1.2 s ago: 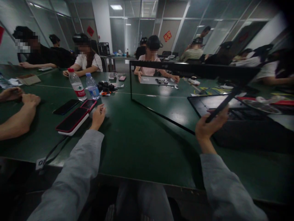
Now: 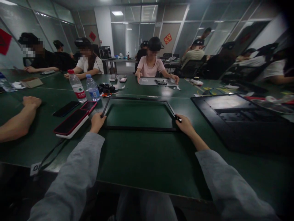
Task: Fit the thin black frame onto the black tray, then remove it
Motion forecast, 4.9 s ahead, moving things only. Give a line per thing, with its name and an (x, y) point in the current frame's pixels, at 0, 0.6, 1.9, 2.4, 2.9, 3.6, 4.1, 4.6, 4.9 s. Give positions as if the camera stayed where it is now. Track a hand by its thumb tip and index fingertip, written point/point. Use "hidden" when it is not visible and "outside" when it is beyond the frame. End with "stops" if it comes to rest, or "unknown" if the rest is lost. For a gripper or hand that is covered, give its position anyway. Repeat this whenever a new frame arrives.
thin black rectangular frame: (139, 113) (140, 115) (144, 106) (145, 89) (149, 99) (144, 108) (143, 110) stops
black tray: (239, 117) (239, 117) hidden (192, 112) (141, 112) stops
left hand: (105, 116)/(104, 114) (106, 116)/(106, 116) (118, 119)/(114, 119) (114, 113)/(111, 114) (116, 117)/(112, 116) (118, 125)/(114, 123) (119, 125)/(114, 124) (114, 118)/(113, 119) (107, 114)/(105, 111)

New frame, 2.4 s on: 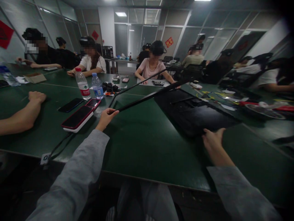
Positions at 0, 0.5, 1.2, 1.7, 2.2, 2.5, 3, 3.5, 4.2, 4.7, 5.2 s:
thin black rectangular frame: (149, 90) (152, 98) (147, 108) (146, 109) (145, 110) (145, 109) (145, 109) (144, 109) (143, 108) stops
black tray: (193, 110) (146, 110) (146, 110) (146, 110) (146, 110) (146, 110) (146, 110) (146, 110) (146, 110) (146, 110) (143, 109)
left hand: (119, 111)/(115, 112) (120, 114)/(116, 113) (122, 122)/(118, 120) (123, 123)/(118, 121) (119, 115)/(117, 116) (111, 111)/(109, 109) (113, 109)/(110, 110) (110, 108)/(108, 113) (108, 107)/(105, 108) (130, 115)/(130, 110) unknown
right hand: (201, 127)/(221, 123) (187, 113)/(188, 112) (182, 117)/(183, 110) (181, 118)/(182, 111) (180, 119)/(181, 112) (179, 119)/(180, 112) (178, 117)/(180, 112) (177, 116)/(179, 112) (179, 113)/(180, 110) (154, 116)/(153, 111) (177, 117)/(180, 110)

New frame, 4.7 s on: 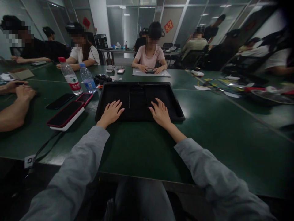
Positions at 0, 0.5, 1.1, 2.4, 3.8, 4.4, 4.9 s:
thin black rectangular frame: (138, 101) (137, 101) (141, 108) hidden (168, 82) (144, 85) (139, 99)
black tray: (138, 101) (137, 102) (140, 109) hidden (239, 109) stops
right hand: (149, 108)/(149, 103) (175, 108)/(178, 100) (179, 111)/(180, 106) unknown

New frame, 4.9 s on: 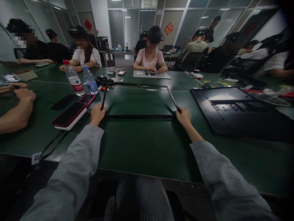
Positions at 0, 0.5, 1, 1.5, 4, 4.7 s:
thin black rectangular frame: (140, 100) (138, 103) (138, 105) (139, 105) (130, 62) (141, 87)
black tray: (235, 110) (235, 110) (235, 110) (235, 110) hidden (137, 103)
left hand: (105, 107)/(104, 107) (106, 109)/(105, 107) (106, 109)/(105, 107) (107, 109)/(106, 104) (109, 100)/(104, 102) (112, 107)/(108, 105)

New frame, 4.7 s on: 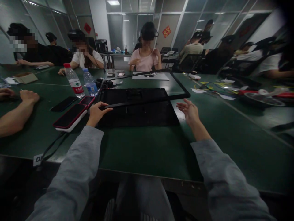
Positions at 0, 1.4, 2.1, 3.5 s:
thin black rectangular frame: (140, 89) (136, 106) (137, 102) (137, 102)
left hand: (112, 108)/(108, 106) (100, 110)/(99, 111) (103, 106)/(102, 107) (104, 105)/(103, 103)
right hand: (187, 99)/(180, 98) (172, 112)/(172, 105) (170, 108)/(172, 104) (172, 108)/(174, 103)

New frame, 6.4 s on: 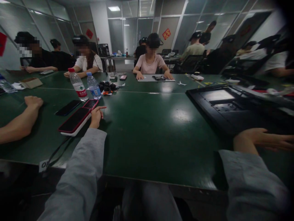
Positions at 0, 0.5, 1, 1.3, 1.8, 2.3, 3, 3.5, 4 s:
thin black rectangular frame: hidden (230, 84) (179, 93) (153, 97) (140, 101) (139, 108) stops
left hand: (101, 112)/(106, 108) (101, 112)/(106, 109) (104, 106)/(105, 103) (112, 105)/(107, 101) (107, 109)/(107, 110) (107, 113)/(107, 114) (107, 115)/(107, 114) (107, 114)/(105, 111) (109, 113)/(108, 109)

